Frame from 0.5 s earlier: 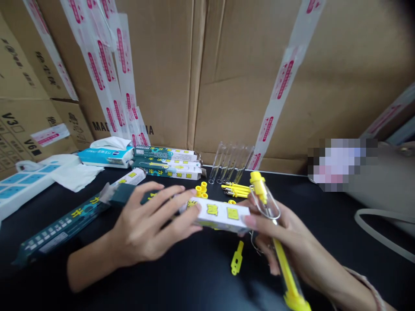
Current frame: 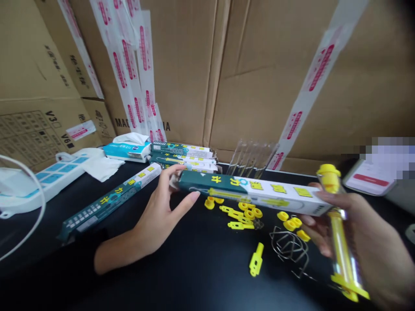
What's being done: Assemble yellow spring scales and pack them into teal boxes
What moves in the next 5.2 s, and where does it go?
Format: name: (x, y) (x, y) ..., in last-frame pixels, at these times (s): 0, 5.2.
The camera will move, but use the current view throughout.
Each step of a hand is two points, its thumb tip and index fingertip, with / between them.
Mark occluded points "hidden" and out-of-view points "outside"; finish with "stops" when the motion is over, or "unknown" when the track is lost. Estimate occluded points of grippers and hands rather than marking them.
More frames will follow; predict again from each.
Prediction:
teal and white long box: (250, 190) (260, 189)
teal and white long box: (113, 200) (153, 191)
assembled yellow spring scale: (339, 233) (357, 228)
left hand: (193, 191)/(185, 168) (159, 219)/(157, 207)
right hand: (306, 190)/(307, 194) (325, 185)/(338, 203)

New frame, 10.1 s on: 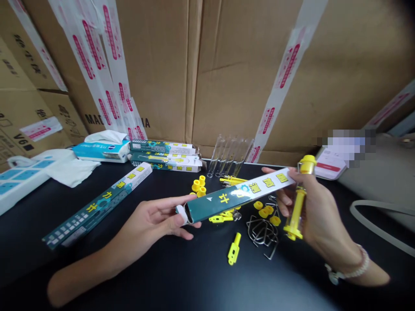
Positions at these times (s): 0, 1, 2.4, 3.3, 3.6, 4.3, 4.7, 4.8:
teal and white long box: (240, 194) (239, 200) (208, 198) (207, 199) (205, 202) (210, 200) (211, 199) (211, 196)
assembled yellow spring scale: hidden (303, 199) (295, 200) (316, 187) (326, 186) (314, 190) stops
left hand: (192, 214)/(197, 196) (197, 233)/(201, 206) (180, 197)/(189, 197) (172, 189)/(173, 201) (176, 189)/(174, 205) (185, 211)/(179, 202) (177, 193)/(176, 197) (175, 191)/(177, 201)

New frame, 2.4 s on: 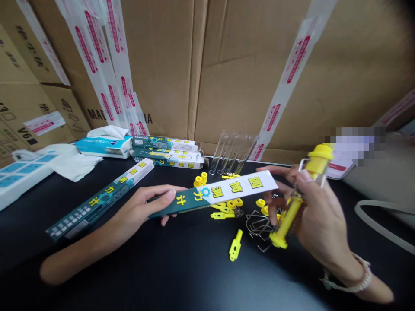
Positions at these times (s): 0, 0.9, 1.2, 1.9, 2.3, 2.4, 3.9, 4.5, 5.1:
teal and white long box: (211, 194) (210, 194) (207, 197) (212, 196) (214, 195) (214, 192) (213, 199) (196, 182) (199, 190)
assembled yellow spring scale: (300, 197) (324, 183) (335, 182) (322, 187) (320, 186) (321, 188) (300, 206) (359, 160) (363, 156)
left hand: (182, 192)/(191, 192) (174, 185)/(175, 197) (178, 184)/(175, 201) (187, 206)/(180, 197) (179, 188)/(178, 192) (177, 186)/(178, 197) (178, 198)/(178, 191) (179, 198)/(173, 185) (181, 202)/(175, 188)
right hand: (293, 170)/(292, 177) (303, 172)/(306, 180) (268, 191)/(304, 185) (284, 176)/(299, 180) (282, 173)/(301, 184) (281, 175)/(298, 183) (261, 187)/(268, 187) (378, 133)/(351, 150) outside/(379, 141)

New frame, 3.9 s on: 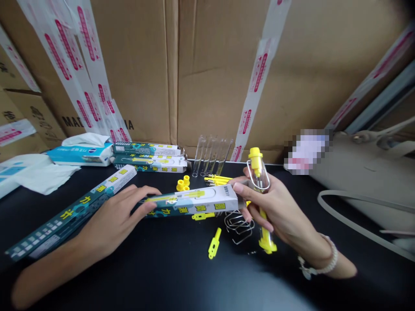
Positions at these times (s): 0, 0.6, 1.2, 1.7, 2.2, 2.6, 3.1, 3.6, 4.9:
teal and white long box: (191, 201) (177, 187) (180, 194) (181, 195) (179, 191) (180, 198) (179, 193) stops
assembled yellow spring scale: (261, 200) (300, 159) (299, 155) (299, 156) (293, 159) (292, 160) (314, 157) (306, 159) (282, 166)
left hand: (158, 203)/(160, 197) (160, 203)/(155, 190) (162, 208)/(157, 194) stops
right hand: (228, 187)/(239, 186) (308, 136)/(295, 150) (330, 134)/(310, 142) (330, 136)/(311, 146) (311, 143)/(297, 150) (310, 142)/(296, 152) (344, 136)/(334, 148) (335, 141)/(325, 149) (297, 154)/(284, 161)

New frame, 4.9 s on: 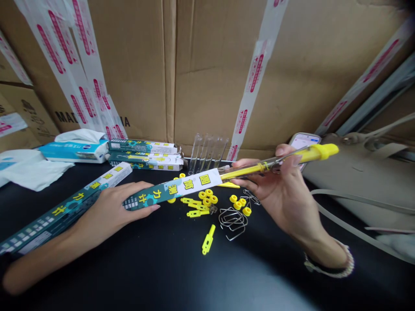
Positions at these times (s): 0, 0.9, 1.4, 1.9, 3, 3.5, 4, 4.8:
teal and white long box: (173, 189) (175, 195) (173, 191) (173, 194) (172, 195) (172, 194) (170, 195) (120, 189)
assembled yellow spring scale: (274, 164) (239, 181) (229, 174) hidden hidden hidden hidden hidden
left hand: (158, 205)/(155, 190) (157, 208)/(156, 193) (157, 207)/(155, 192) (158, 208)/(156, 194) (156, 208)/(155, 194) (156, 207)/(155, 194) (154, 206)/(155, 194) (110, 206)/(100, 190)
right hand: (287, 152)/(276, 160) (225, 180)/(240, 179) (234, 174)/(231, 165) (219, 188)/(215, 189) (223, 189)/(219, 175) (226, 180)/(223, 171) (219, 190)/(214, 181) (221, 206)/(218, 174)

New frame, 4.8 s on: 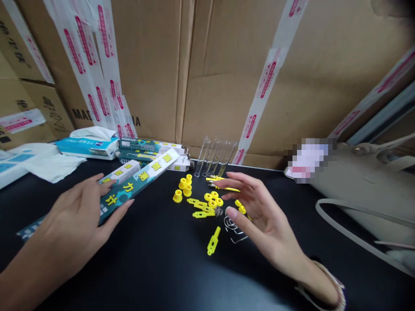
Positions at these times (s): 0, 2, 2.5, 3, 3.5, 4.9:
teal and white long box: (133, 185) (100, 195) stops
yellow rod with metal spring: hidden (225, 181) (220, 185) (220, 182) (202, 212) (175, 188)
left hand: (122, 201)/(112, 185) (203, 240)/(204, 243) (199, 232)/(185, 259) (194, 204)/(184, 233) (207, 230)/(207, 232) (188, 199)/(188, 201)
right hand: (230, 207)/(229, 176) (221, 214)/(211, 211) (225, 188)/(221, 187) (227, 185)/(217, 182) (202, 211)/(198, 201) (195, 223)/(191, 212)

